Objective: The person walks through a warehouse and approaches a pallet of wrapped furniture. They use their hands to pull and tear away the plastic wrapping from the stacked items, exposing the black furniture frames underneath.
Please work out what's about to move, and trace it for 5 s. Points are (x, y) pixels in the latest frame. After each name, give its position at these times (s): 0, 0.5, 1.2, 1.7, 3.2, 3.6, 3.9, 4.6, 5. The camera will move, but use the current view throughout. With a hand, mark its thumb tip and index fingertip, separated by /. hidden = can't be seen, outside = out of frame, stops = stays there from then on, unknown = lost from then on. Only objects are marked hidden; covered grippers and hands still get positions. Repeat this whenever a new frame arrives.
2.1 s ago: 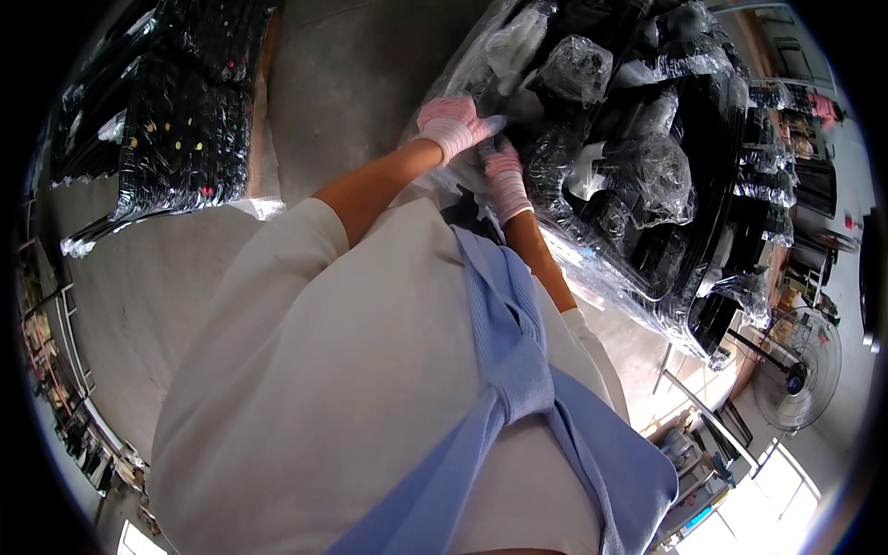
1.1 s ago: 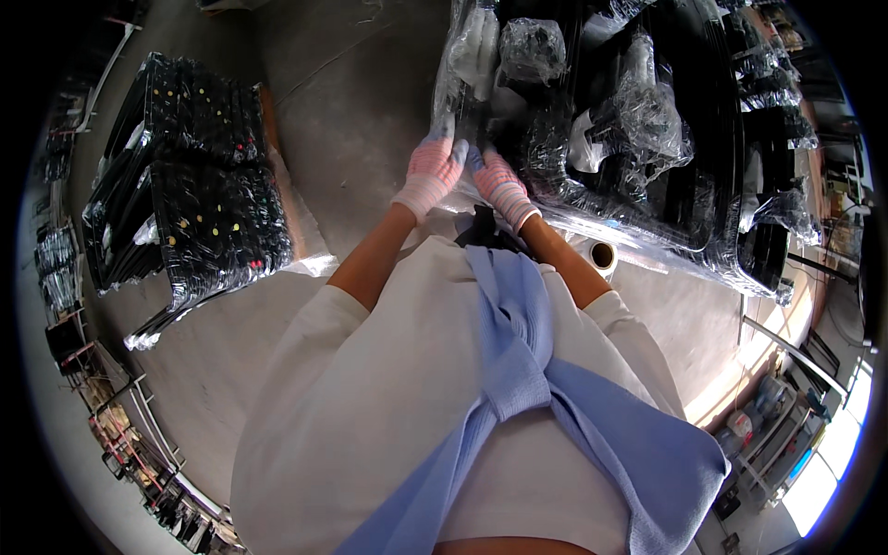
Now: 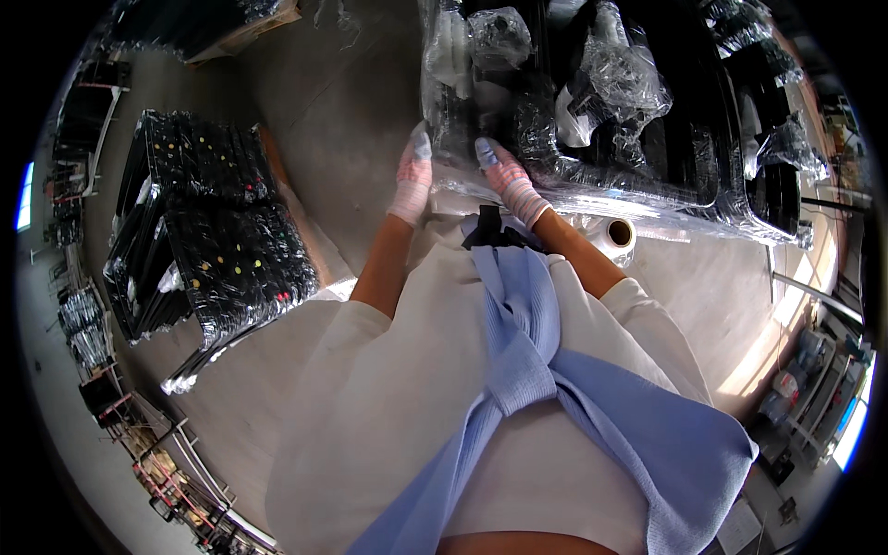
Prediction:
clear plastic stretch wrap: (450, 139) (453, 153) (436, 189) (436, 189) (445, 117) (442, 118) (446, 138) (449, 122) (448, 119)
left hand: (423, 135)/(422, 129) (439, 165)/(444, 146) (250, 461)/(140, 417) unknown
right hand: (472, 151)/(478, 148) (468, 165)/(462, 142) (777, 323)/(781, 265) (671, 516)/(648, 491) (454, 145)/(470, 133) (469, 153)/(479, 144) (456, 149)/(470, 141) (474, 132)/(485, 130) (478, 143)/(486, 133)

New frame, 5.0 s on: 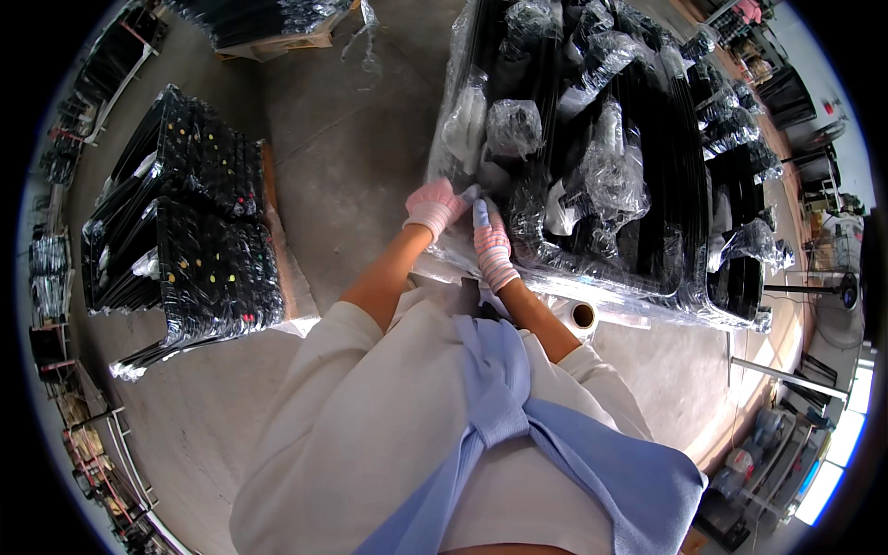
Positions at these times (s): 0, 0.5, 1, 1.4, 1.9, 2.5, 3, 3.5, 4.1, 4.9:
clear plastic stretch wrap: (451, 187) (451, 180) (446, 191) (456, 184) (428, 166) stops
left hand: (476, 191)/(446, 199) (459, 191)/(447, 192) (438, 179)/(437, 178) (477, 197)/(463, 206) (466, 190)/(464, 191) (244, 157)/(268, 124) (155, 203)/(164, 176) (180, 296)/(166, 298) (192, 305)/(190, 311) (186, 305)/(186, 307)
right hand: (473, 215)/(481, 207) (460, 210)/(479, 208) (467, 210)/(481, 213) (467, 210)/(481, 206) (462, 204)/(481, 191) (306, 232)/(307, 232) (212, 255)/(217, 251) (182, 218)/(188, 223) (170, 260)/(165, 259) (183, 259)/(180, 262)

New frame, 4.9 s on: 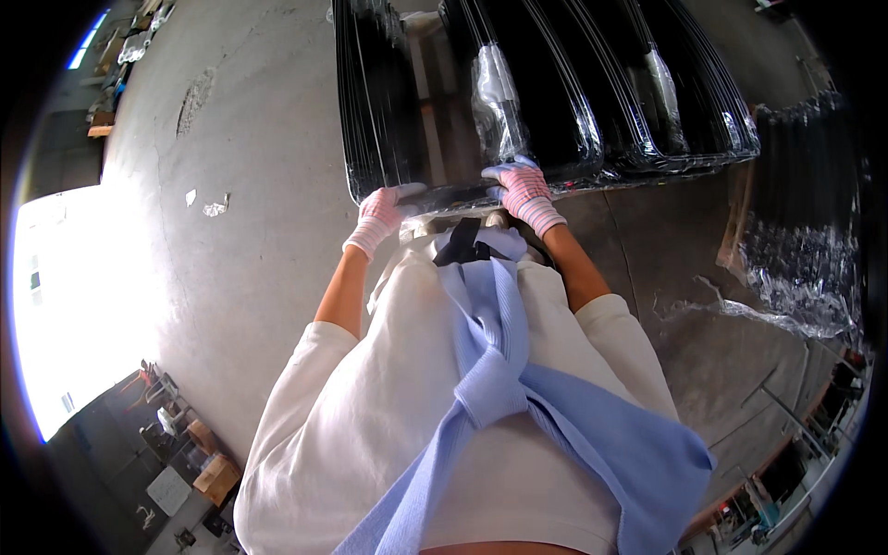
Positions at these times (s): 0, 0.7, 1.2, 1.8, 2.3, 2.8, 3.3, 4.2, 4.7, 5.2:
left hand: (417, 211)/(417, 194) (418, 205)/(422, 194) (419, 202)/(422, 193) (444, 169)/(438, 164) (435, 179)/(432, 166) (415, 213)/(422, 196) (421, 212)/(424, 196) (428, 213)/(429, 195) (425, 209)/(425, 187) (408, 205)/(406, 192)
right hand: (491, 191)/(488, 173) (495, 190)/(490, 171) (497, 193)/(493, 175) (406, 188)/(425, 178) (462, 145)/(461, 150) (451, 197)/(453, 188) (456, 197)/(458, 185) (461, 197)/(465, 178) (444, 197)/(451, 178) (521, 222)/(518, 209)

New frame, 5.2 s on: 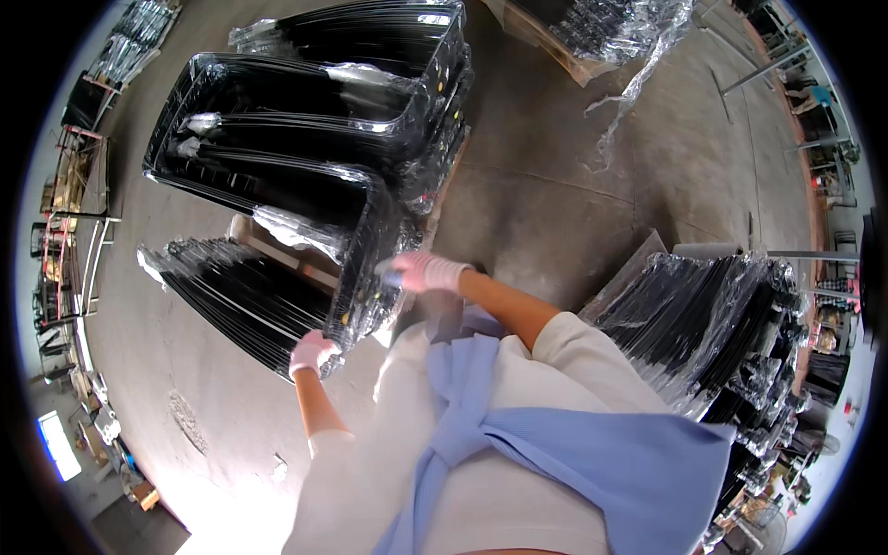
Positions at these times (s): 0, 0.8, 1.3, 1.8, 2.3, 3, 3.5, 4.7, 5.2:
left hand: (337, 348)/(330, 341) (437, 100)/(411, 67) (457, 54)/(439, 44) (453, 61)/(438, 54) (401, 65)/(398, 70) (405, 30)/(386, 43) (418, 30)/(400, 46) (328, 39)/(321, 55) (295, 43)/(299, 57)
right hand: (385, 278)/(379, 271) (535, 173)/(526, 169) (506, 75)/(498, 75) (448, 16)/outside (443, 8)/(425, 17) outside outside outside outside

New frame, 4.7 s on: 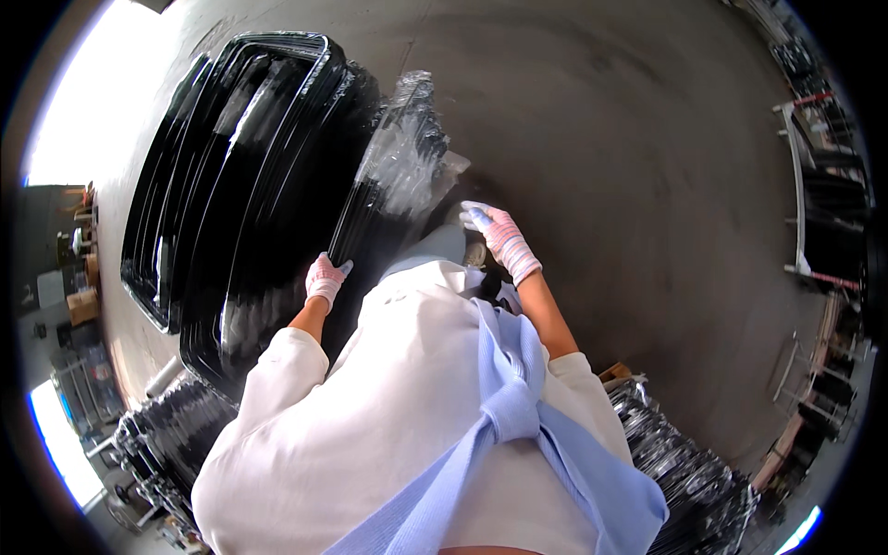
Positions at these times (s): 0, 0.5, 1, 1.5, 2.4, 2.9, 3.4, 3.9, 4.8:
clear plastic wrap on frame ends: (407, 146) (407, 146) (401, 124) (401, 131) (412, 140) (394, 138) (396, 143) (401, 144) (406, 158)
left hand: (350, 263)/(326, 256) (352, 213)/(343, 216) (397, 159)/(375, 154) (400, 150)/(387, 159) (400, 124)/(401, 132) (427, 118)/(404, 110) (425, 106)/(394, 103) (431, 117)/(401, 112) (420, 139)/(385, 145)
right hand: (468, 209)/(460, 205) (506, 166)/(497, 167) (469, 96)/(462, 99) (395, 84)/(396, 85) (412, 113)/(408, 122) (426, 86)/(409, 106) (436, 81)/(421, 103) (433, 101)/(401, 106) (429, 116)/(406, 126)

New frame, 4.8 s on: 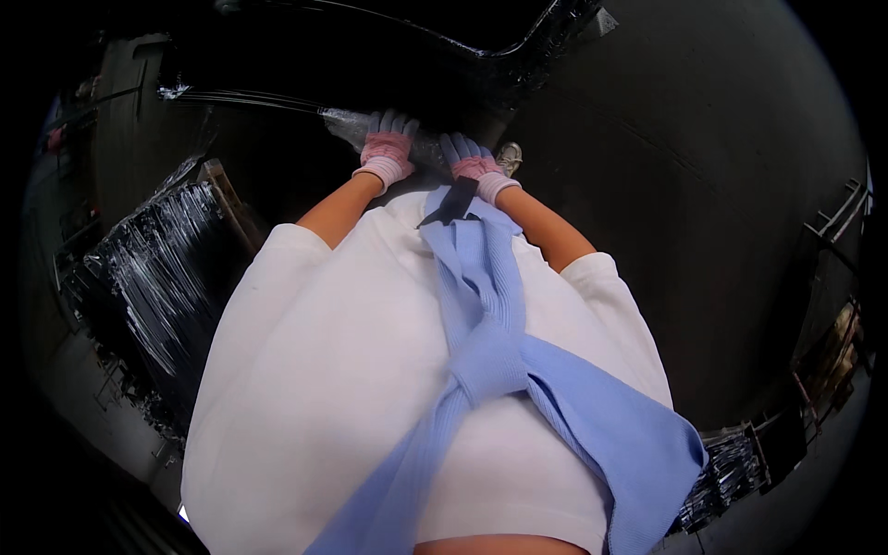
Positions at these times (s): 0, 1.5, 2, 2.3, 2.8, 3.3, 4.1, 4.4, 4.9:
left hand: (408, 164)/(412, 120) (438, 360)/(439, 358) (326, 293)/(330, 288) (278, 280)/(281, 276) (214, 336)/(214, 335) (143, 382)/(143, 385) (160, 384)/(168, 382) (152, 368)/(164, 373) (148, 364)/(155, 367)
right hand: (447, 171)/(446, 141) (419, 94)/(435, 73) (253, 196)/(247, 187) (213, 194)/(212, 185) (173, 234)/(175, 230) (125, 290)/(122, 293) (128, 309)/(124, 316) (126, 311)/(126, 309) (126, 311)/(127, 304)

